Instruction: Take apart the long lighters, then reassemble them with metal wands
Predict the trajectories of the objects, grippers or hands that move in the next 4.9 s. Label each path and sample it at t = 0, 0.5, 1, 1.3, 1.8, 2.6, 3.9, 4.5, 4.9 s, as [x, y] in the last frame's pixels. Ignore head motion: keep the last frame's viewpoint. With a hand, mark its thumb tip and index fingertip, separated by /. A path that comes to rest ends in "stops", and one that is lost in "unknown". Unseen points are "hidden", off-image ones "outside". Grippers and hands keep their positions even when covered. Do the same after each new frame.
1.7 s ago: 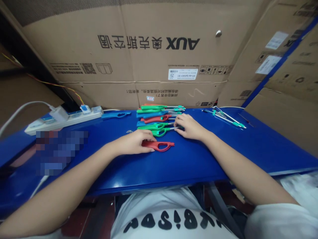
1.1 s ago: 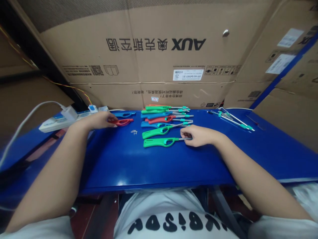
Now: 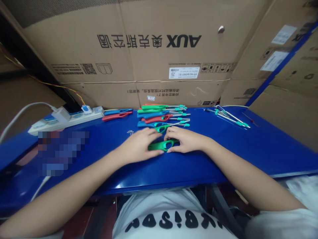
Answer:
green lighter: [161, 145] [162, 144] [162, 142] [162, 142] [162, 143] [162, 135] [162, 133] [148, 125] [152, 132]
metal wand with wires: hidden hidden hidden hidden hidden [180, 127] [179, 124] [173, 132] [173, 131]
left hand: [160, 148]/[162, 137] [162, 148]/[166, 141] [160, 146]/[165, 140] [161, 146]/[165, 139] [161, 147]/[165, 140] [163, 140]/[163, 133] [163, 137]/[163, 129] [151, 125]/[149, 115] [158, 133]/[159, 129]
right hand: [168, 152]/[166, 143] [169, 151]/[170, 140] [168, 149]/[169, 138] [168, 147]/[169, 137] [169, 148]/[171, 140] [174, 132]/[177, 132] [174, 129]/[175, 134] [174, 131]/[176, 135] [172, 135]/[173, 135]

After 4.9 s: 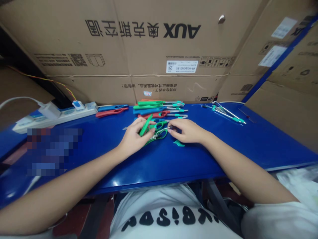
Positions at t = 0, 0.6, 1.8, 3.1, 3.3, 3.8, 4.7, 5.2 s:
green lighter: [148, 129] [153, 131] [149, 128] [156, 130] [156, 130] [156, 134] [151, 134] [121, 109]
green lighter: [158, 125] [158, 125] [158, 125] [158, 125] [158, 125] [158, 125] [158, 125] [150, 128]
metal wand with wires: [170, 127] [167, 126] [163, 129] [210, 109] [209, 107] hidden hidden hidden
left hand: [154, 130]/[156, 126] [158, 138]/[152, 136] [161, 132]/[157, 138] [155, 136]/[161, 123] [156, 136]/[160, 125] [158, 140]/[160, 131] [147, 141]/[154, 135] [123, 112]/[121, 114]
right hand: [169, 132]/[170, 132] [169, 127]/[168, 129] [163, 135]/[159, 128] [207, 112]/[213, 108] [208, 110]/[206, 108] [202, 106]/[198, 104] [173, 133]/[171, 133] [174, 124]/[170, 119]

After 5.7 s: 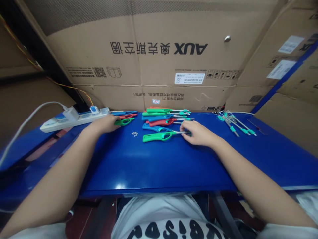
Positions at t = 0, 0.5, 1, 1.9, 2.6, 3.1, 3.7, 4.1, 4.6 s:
green lighter: [127, 118] [119, 123] stops
green lighter: [158, 137] [162, 137] [162, 142] [164, 141] [159, 129] [149, 123] [162, 140] [148, 126] [159, 136]
metal wand with wires: [181, 133] [183, 135] [183, 139] [183, 137] [173, 138] [177, 137] [176, 134] [182, 127] [168, 139]
right hand: [184, 135]/[182, 134] [186, 137]/[185, 136] [176, 142]/[180, 142] [175, 141]/[175, 140] [173, 140]/[175, 144] [178, 139]/[182, 142] [176, 133]/[179, 138] [185, 124]/[192, 130] [166, 145]/[168, 137]

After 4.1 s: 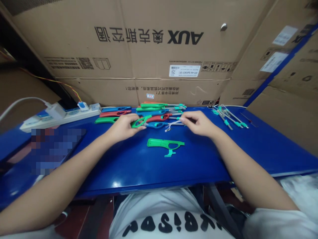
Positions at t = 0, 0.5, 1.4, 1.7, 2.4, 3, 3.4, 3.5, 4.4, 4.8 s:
green lighter: [141, 122] [153, 132] [151, 130] [153, 132] [157, 141] [115, 116] [114, 106] stops
blue lighter: [155, 124] [155, 124] [155, 124] [155, 124] [155, 124] [158, 131] [152, 138] [152, 144] [162, 138] [162, 137]
metal wand with wires: [177, 121] [163, 135] [190, 116] [216, 110] hidden hidden hidden hidden hidden hidden
metal wand with wires: [179, 124] [179, 124] [179, 124] [179, 124] [179, 124] [184, 131] hidden hidden hidden hidden
left hand: [149, 127]/[141, 127] [166, 134]/[162, 135] [150, 140]/[151, 131] [149, 140]/[156, 127] [158, 147]/[162, 137] [125, 123]/[127, 117] [117, 111]/[120, 105] [119, 108]/[121, 101] [160, 142]/[162, 135] [161, 142]/[162, 135]
right hand: [180, 119]/[187, 125] [161, 140]/[163, 133] [188, 122]/[190, 121] [211, 115]/[215, 112] [198, 111]/[197, 109] [186, 135]/[182, 132] [167, 144]/[167, 137] [167, 148]/[166, 140] [166, 146]/[170, 136] [167, 145]/[170, 136]

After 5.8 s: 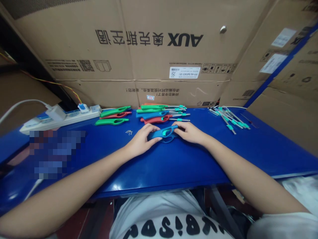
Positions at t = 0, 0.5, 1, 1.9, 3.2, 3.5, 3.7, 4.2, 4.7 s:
blue lighter: [162, 133] [151, 117] [159, 135] [153, 124] [157, 131] [159, 133] [159, 134] [160, 136] [154, 141]
metal wand with wires: [180, 127] [172, 131] [173, 127] [163, 136] [187, 119] [207, 117] [210, 114] [216, 113] hidden
left hand: [161, 138]/[161, 131] [154, 123]/[152, 120] [161, 140]/[157, 137] [166, 130]/[163, 132] [162, 140]/[158, 127] [159, 140]/[161, 130] [158, 139]/[160, 133] [157, 141]/[158, 134] [143, 145]/[151, 140]
right hand: [174, 130]/[173, 132] [173, 131]/[173, 134] [172, 128]/[174, 133] [163, 142]/[167, 137] [194, 123]/[192, 119] [207, 122]/[211, 121] [205, 117]/[210, 114] [210, 119]/[213, 117] [184, 120]/[182, 115]

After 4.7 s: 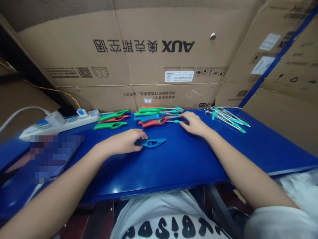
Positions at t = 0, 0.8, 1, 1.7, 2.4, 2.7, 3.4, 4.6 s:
blue lighter: [151, 143] [117, 115] [118, 118] [111, 118] stops
red lighter: [153, 122] [157, 133] [156, 140] [159, 140] [159, 141] [159, 139] [142, 122] [148, 131]
blue lighter: [148, 118] [154, 124] stops
metal wand with wires: [176, 121] [181, 123] [178, 131] [180, 135] [178, 134] [176, 132] [168, 134] [164, 134]
left hand: [141, 147]/[149, 142] [112, 120]/[114, 114] [113, 123]/[114, 117] [148, 138]/[150, 132] [166, 148]/[164, 140] [166, 146]/[165, 137] [152, 127]/[151, 126] [150, 140]/[146, 140]
right hand: [181, 122]/[178, 117] [176, 129]/[174, 128] [177, 134]/[174, 133] [174, 142]/[176, 137] [171, 140]/[171, 140] [169, 137]/[167, 138] [171, 136]/[173, 139] [170, 131]/[177, 135]

